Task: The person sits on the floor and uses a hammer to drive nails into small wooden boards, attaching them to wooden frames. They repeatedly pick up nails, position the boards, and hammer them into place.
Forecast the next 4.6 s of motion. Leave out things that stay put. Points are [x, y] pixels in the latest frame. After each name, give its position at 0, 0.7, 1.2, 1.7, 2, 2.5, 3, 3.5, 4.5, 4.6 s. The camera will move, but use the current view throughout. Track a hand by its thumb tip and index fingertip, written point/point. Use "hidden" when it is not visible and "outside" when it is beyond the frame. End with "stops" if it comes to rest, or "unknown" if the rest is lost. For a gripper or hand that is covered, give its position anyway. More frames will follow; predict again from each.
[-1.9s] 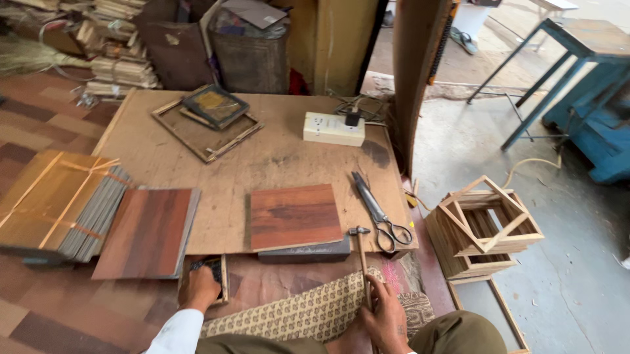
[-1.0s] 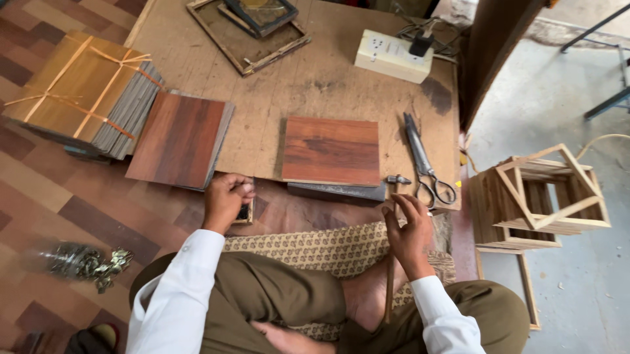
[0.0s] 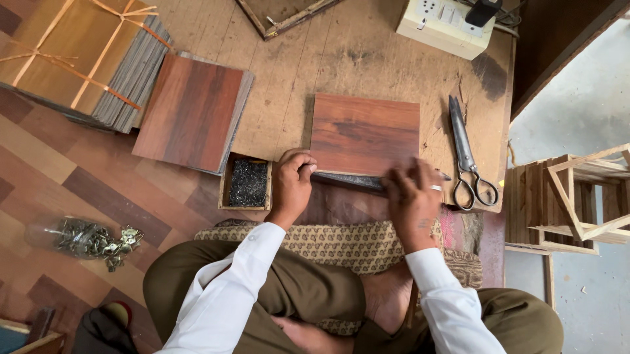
small wooden-handled hammer: [425, 231] [425, 231] [425, 231] [425, 231] [427, 225] [434, 242] [373, 225] [377, 222] [374, 221] [372, 222]
left hand: [311, 166]/[311, 164] [317, 165]/[316, 162] [313, 161]/[315, 156] [325, 163]/[327, 162] [330, 165]/[329, 164] [329, 165]/[330, 164] [330, 165]/[330, 162] [330, 165]/[331, 162] [321, 158]/[320, 153] [321, 159]/[317, 157]
right hand: [385, 179]/[394, 169] [348, 172]/[346, 167] [341, 172]/[340, 165] [340, 190]/[343, 165] [398, 227]/[425, 211] [432, 259]/[424, 254] [383, 256]/[390, 241] [385, 252]/[394, 235] [385, 246]/[390, 232] [386, 246]/[390, 230]

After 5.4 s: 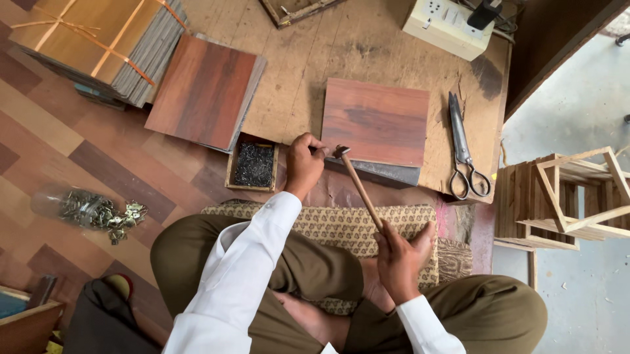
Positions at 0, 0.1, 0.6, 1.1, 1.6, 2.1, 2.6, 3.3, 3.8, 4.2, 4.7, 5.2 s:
small wooden-handled hammer: [369, 206] [378, 200] [369, 204] [374, 209] [357, 269] stops
reddish-brown wood-grain board: [375, 122] [375, 122] [375, 122] [375, 122] [371, 125] [389, 158] [373, 191] [372, 136] [366, 129] [361, 127] [361, 126] [357, 124]
left hand: [326, 149]/[319, 149] [326, 149]/[319, 148] [326, 149]/[318, 148] [325, 148]/[319, 146] [319, 147]/[315, 138] [303, 136]/[310, 122] [315, 134]/[310, 124] [324, 151]/[321, 147] [312, 149]/[312, 146] [298, 145]/[298, 142] [254, 169]/[256, 164] [248, 156]/[248, 157]
right hand: [381, 232]/[389, 222] [384, 235]/[394, 223] [382, 235]/[384, 224] [385, 243]/[393, 239] [366, 283]/[370, 271] [484, 191]/[463, 173] [417, 179]/[405, 177] [424, 184]/[429, 183] [409, 169]/[414, 164] [401, 164]/[407, 160] [396, 161]/[404, 155] [388, 160]/[398, 155]

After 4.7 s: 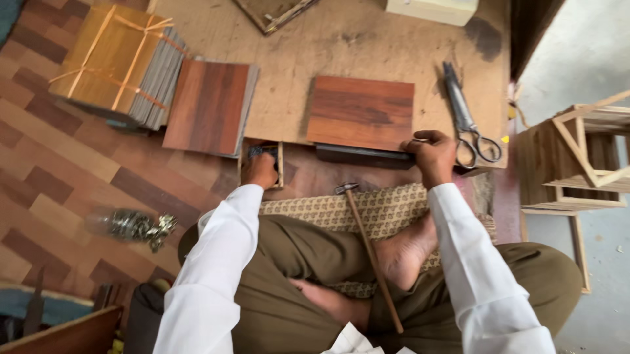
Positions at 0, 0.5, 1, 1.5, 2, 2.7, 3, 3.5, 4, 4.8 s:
small wooden-handled hammer: [369, 249] [369, 249] [369, 249] [369, 249] [371, 247] [435, 215] [428, 193] stops
left hand: [272, 171]/[273, 166] [264, 160]/[264, 161] [317, 147]/[320, 146] [383, 145]/[383, 142] [383, 142]/[385, 141] [391, 147]/[392, 146] [390, 146]/[393, 148] [391, 147]/[394, 149] [385, 146]/[385, 147] [386, 148]/[385, 147]
right hand: [407, 143]/[415, 136] [397, 143]/[408, 136] [393, 141]/[404, 134] [398, 143]/[411, 137] [357, 256]/[357, 243] [418, 248]/[413, 243] [426, 234]/[436, 218] [426, 233]/[435, 218] [430, 233]/[439, 220] [439, 233]/[443, 219]

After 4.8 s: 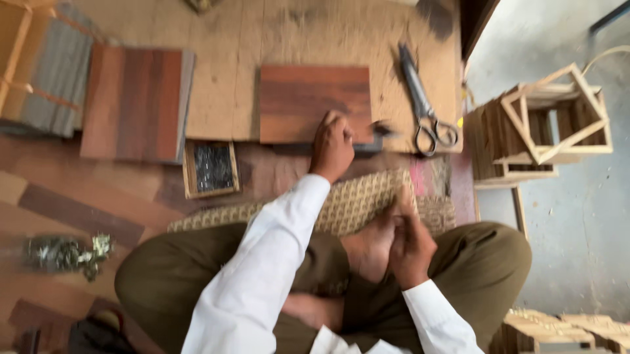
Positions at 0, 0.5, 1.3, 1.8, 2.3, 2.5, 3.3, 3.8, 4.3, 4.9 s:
small wooden-handled hammer: [396, 187] [387, 184] [361, 178] [358, 179] [356, 178] [355, 179] [356, 176] [354, 177] [351, 177] [348, 180]
reddish-brown wood-grain board: [316, 104] [315, 103] [336, 99] [336, 99] [336, 99] [336, 99] [336, 99] [341, 98] stops
left hand: [346, 136]/[345, 135] [332, 139]/[336, 125] [251, 143]/[255, 138] [227, 171]/[227, 167] [220, 166]/[222, 163] [218, 162]/[222, 158] [281, 133]/[283, 133] [293, 124]/[297, 124] [298, 131]/[299, 129] [305, 132]/[304, 129]
right hand: [403, 219]/[406, 205] [392, 210]/[399, 197] [368, 201]/[375, 189] [366, 201]/[372, 188] [363, 204]/[369, 189] [361, 204]/[367, 191] [363, 200]/[369, 190] [360, 201]/[365, 192] [359, 204]/[365, 194] [358, 205]/[363, 190]

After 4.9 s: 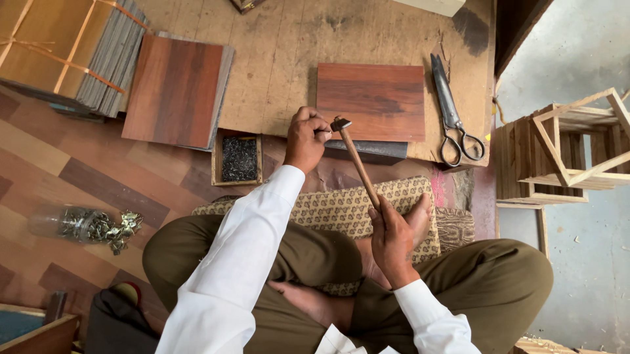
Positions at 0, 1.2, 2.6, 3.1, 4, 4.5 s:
small wooden-handled hammer: [367, 184] [369, 180] [354, 256] stops
reddish-brown wood-grain board: [370, 102] [370, 102] [371, 101] [341, 109] [340, 86] [340, 86]
left hand: [328, 134]/[328, 131] [320, 135]/[327, 118] [318, 132]/[316, 123] [304, 99]/[276, 76] [304, 136]/[317, 116] [238, 166]/[242, 162]
right hand: [374, 210]/[380, 196] [381, 205]/[388, 194] [421, 144]/[438, 127] [334, 188]/[336, 168] [346, 268]/[348, 252] [344, 267]/[348, 252]

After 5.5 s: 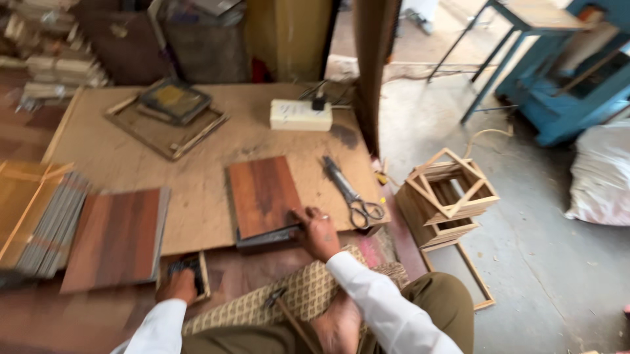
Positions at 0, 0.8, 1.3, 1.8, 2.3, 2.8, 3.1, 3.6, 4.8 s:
small wooden-handled hammer: [300, 329] [300, 329] [300, 329] [300, 329] [312, 345] [322, 268] [314, 268] [312, 260] [307, 268]
left hand: [191, 282]/[194, 276] [191, 262]/[190, 261] [227, 236]/[229, 235] [279, 229]/[279, 229] [276, 232]/[278, 231] [284, 233]/[284, 232] [285, 233]/[284, 232] [285, 233]/[286, 232] [275, 230]/[274, 230]
right hand: [293, 231]/[293, 208] [288, 236]/[287, 216] [290, 234]/[283, 217] [302, 243]/[299, 217] outside [351, 306]/[346, 299] [351, 304]/[351, 292] stops

